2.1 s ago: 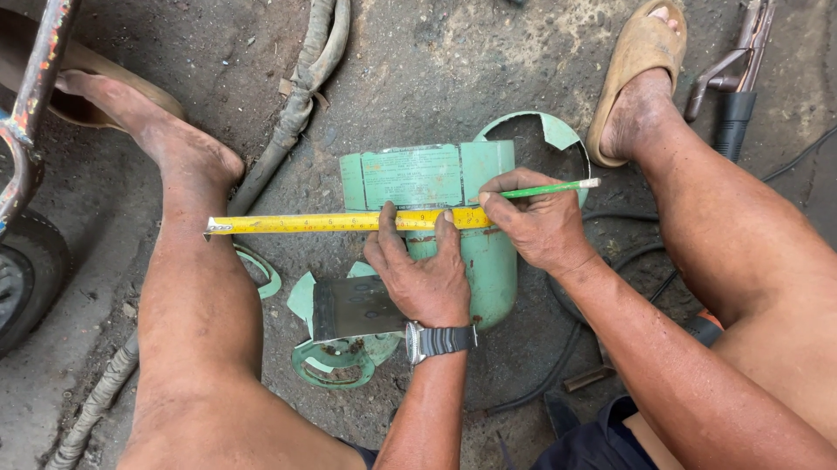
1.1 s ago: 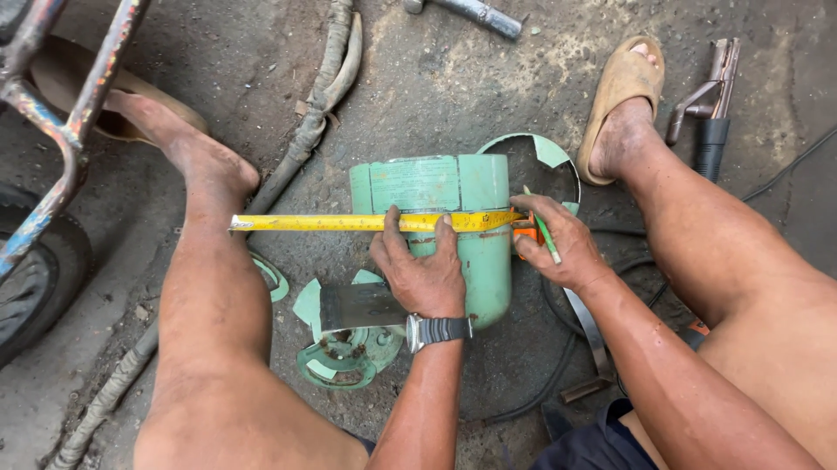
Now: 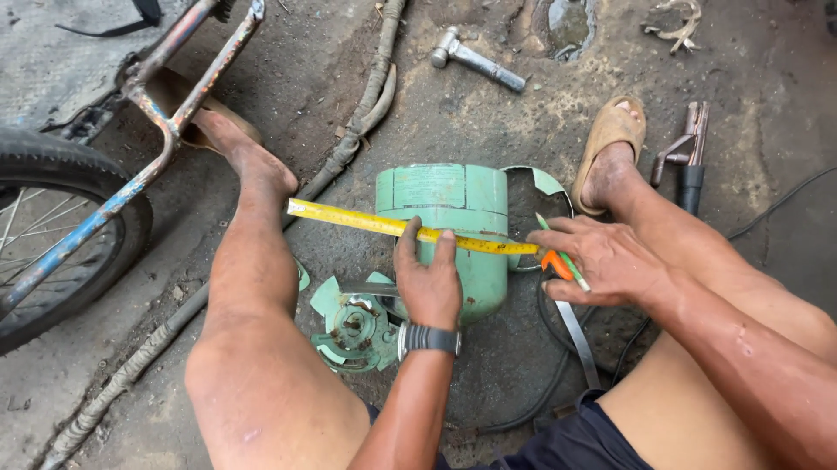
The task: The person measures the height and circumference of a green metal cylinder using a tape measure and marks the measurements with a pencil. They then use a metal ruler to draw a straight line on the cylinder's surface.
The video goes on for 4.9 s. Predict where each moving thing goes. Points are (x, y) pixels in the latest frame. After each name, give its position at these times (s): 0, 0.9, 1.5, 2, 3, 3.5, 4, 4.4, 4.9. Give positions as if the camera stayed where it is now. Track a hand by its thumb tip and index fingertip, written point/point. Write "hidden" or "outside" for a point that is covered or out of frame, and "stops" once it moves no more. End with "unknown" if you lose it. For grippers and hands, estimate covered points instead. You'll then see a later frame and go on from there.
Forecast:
orange tape measure with yellow tape: (438, 236) (413, 243) (420, 237) (411, 235) (424, 227) stops
green pencil: (562, 253) (537, 257) (521, 230) (551, 222) (561, 214) (549, 223) (554, 225) (556, 228) (528, 229)
left hand: (450, 235)/(416, 221) (190, 112)/(221, 133) (390, 244)/(400, 227) (384, 240)/(385, 222) (391, 218)/(386, 228) (390, 218)/(387, 224) (392, 223)/(386, 222) (394, 219)/(390, 223) (397, 216)/(388, 224)
right hand: (547, 289)/(535, 244) (520, 291)/(504, 242) (502, 259)/(490, 228) (520, 251)/(502, 219) (536, 247)/(518, 219) (526, 252)/(508, 219) (531, 257)/(513, 218) (537, 258)/(518, 220) (523, 264)/(510, 218)

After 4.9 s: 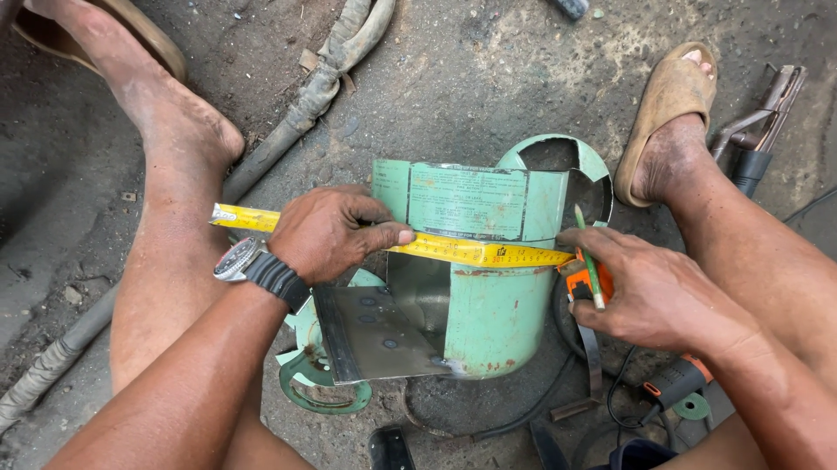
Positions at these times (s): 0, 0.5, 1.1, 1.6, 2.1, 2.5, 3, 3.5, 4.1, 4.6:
green pencil: (590, 258) (567, 219) (566, 211) (564, 206) (568, 203) stops
left hand: (411, 233)/(391, 234) (417, 233)/(393, 232) (411, 235)/(388, 243) (404, 237)/(394, 244) (408, 238)/(398, 243) (413, 238)/(399, 243) (417, 236)/(397, 242) (420, 236)/(396, 241) (416, 236)/(397, 240) (429, 237)/(388, 240)
right hand: (579, 310)/(562, 234) (503, 253)/(550, 201) (499, 248)/(549, 197) (493, 248)/(549, 197) (498, 243)/(552, 196) (499, 243)/(550, 195) (498, 242)/(550, 195) (495, 243)/(549, 195) (495, 244)/(549, 195) (503, 242)/(555, 196)

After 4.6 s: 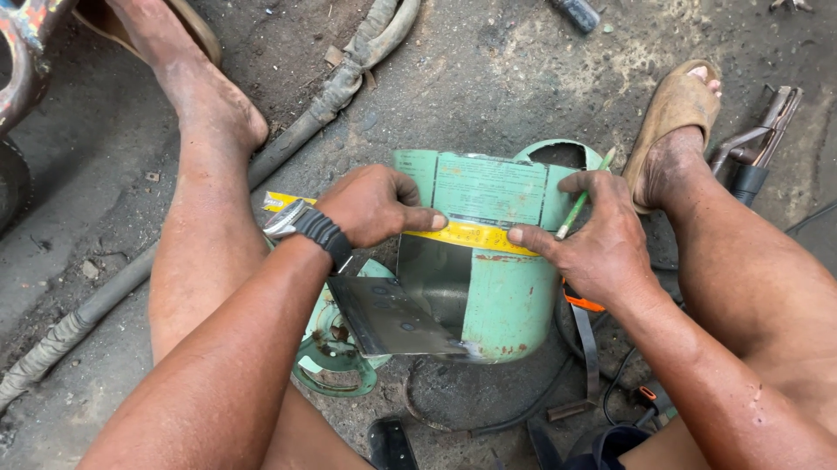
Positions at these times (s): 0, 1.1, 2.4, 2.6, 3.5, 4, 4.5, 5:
orange tape measure with yellow tape: (473, 235) (455, 242) (442, 245) (440, 244) (440, 248) (442, 246) (450, 247) (487, 254)
green pencil: (582, 197) (518, 191) (500, 187) (498, 187) (501, 180) (501, 178) (515, 170) (614, 230)
left hand: (445, 225)/(406, 226) (444, 219)/(421, 225) stops
right hand: (515, 233)/(566, 192) (486, 196)/(480, 191) (474, 188)/(482, 201) (473, 193)/(481, 204) (475, 181)/(486, 195) (475, 181)/(488, 196) (490, 170)/(492, 186) (571, 224)/(589, 204)

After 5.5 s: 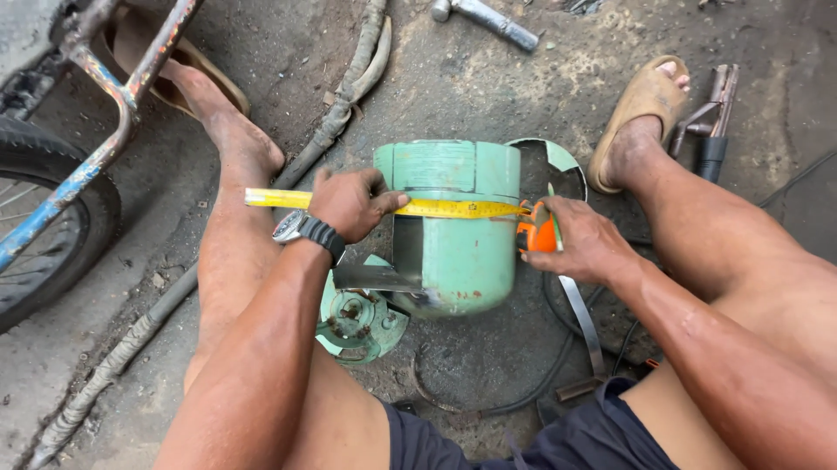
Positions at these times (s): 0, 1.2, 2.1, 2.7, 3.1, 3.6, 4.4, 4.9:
green metal cylinder: (452, 227) (459, 204) (459, 200) (460, 224) (460, 224) (460, 224) (457, 220) (458, 215)
orange tape measure with yellow tape: (458, 209) (596, 241) (594, 248) stops
green pencil: (555, 219) (610, 236) (592, 268) (568, 309) (555, 310) (568, 282) (526, 313) (514, 313)
metal try square ruler: (585, 324) (585, 324) (581, 321) (540, 336) (486, 287) (492, 226) (477, 247) (454, 250)
left hand: (407, 195)/(383, 202) (478, 280)/(472, 268) (478, 268)/(472, 257) (542, 299)/(526, 288) (459, 224)/(458, 232) (407, 187)/(426, 196) (446, 237)/(435, 211) (465, 232)/(441, 208)
right hand: (528, 260)/(543, 205) (578, 236)/(612, 246) (570, 304)/(581, 299) (524, 343)/(512, 335) (503, 323)/(501, 318) (523, 280)/(518, 271) (496, 300)/(496, 297) (483, 311)/(489, 299)

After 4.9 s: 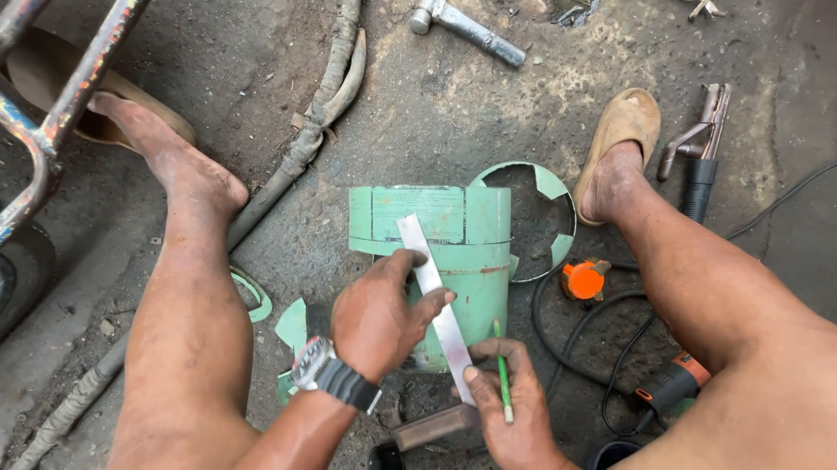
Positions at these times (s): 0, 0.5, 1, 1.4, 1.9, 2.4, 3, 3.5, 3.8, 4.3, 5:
green metal cylinder: (442, 272) (440, 263) (440, 263) (437, 267) (427, 261) (440, 269) stops
green pencil: (504, 373) (481, 372) (456, 381) (485, 320) (461, 264) (460, 256) (456, 250) (456, 250) (454, 247) (458, 246) (610, 157)
metal try square ruler: (438, 307) (412, 254) (407, 259) (395, 233) (341, 153) (366, 163) (369, 166) (366, 167) (367, 175) (396, 252) (410, 331)
left hand: (449, 291)/(422, 261) (430, 267)/(417, 244) (422, 277)/(405, 256) (432, 291)/(422, 272) (426, 265)/(421, 251) (423, 259)/(421, 249) (421, 251)/(419, 243) (423, 250)/(420, 242) (423, 250)/(420, 243) (427, 249)/(427, 220) (436, 254)/(434, 219)
right hand: (470, 372)/(477, 356) (447, 375)/(453, 345) (431, 385)/(432, 347) (462, 324)/(460, 293) (442, 270)/(432, 239) (439, 269)/(438, 231) (437, 263)/(436, 224) (436, 263)/(436, 222) (435, 260)/(435, 220) (438, 251)/(434, 213) (540, 165)/(538, 156)

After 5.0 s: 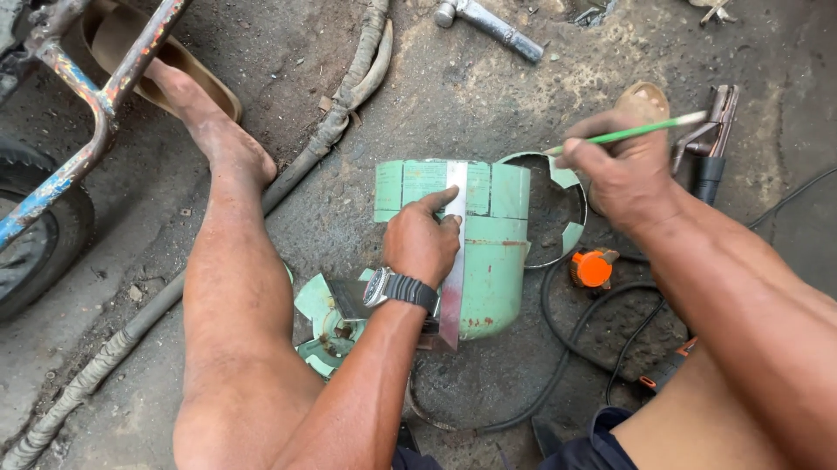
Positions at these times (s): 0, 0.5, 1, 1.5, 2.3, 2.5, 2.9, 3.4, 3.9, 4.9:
green pencil: (628, 133) (537, 146) (524, 146) (517, 152) (521, 129) (496, 123) (472, 124) (470, 124) (507, 99) (529, 355)
left hand: (458, 226)/(457, 194) (457, 223)/(456, 192) (455, 221)/(454, 193) (454, 221)/(454, 191) (456, 222)/(455, 193) (455, 221)/(457, 192) (456, 221)/(458, 192) (455, 221)/(457, 191) (454, 221)/(458, 191) (432, 229)/(412, 204)
right hand: (561, 141)/(560, 133) (494, 155)/(495, 148) (485, 158)/(485, 152) (477, 153)/(480, 152) (474, 135)/(476, 140) (466, 146)/(464, 149) (448, 151)/(452, 156) (447, 154)/(453, 158) (481, 106)/(482, 103) (485, 336)/(493, 315)

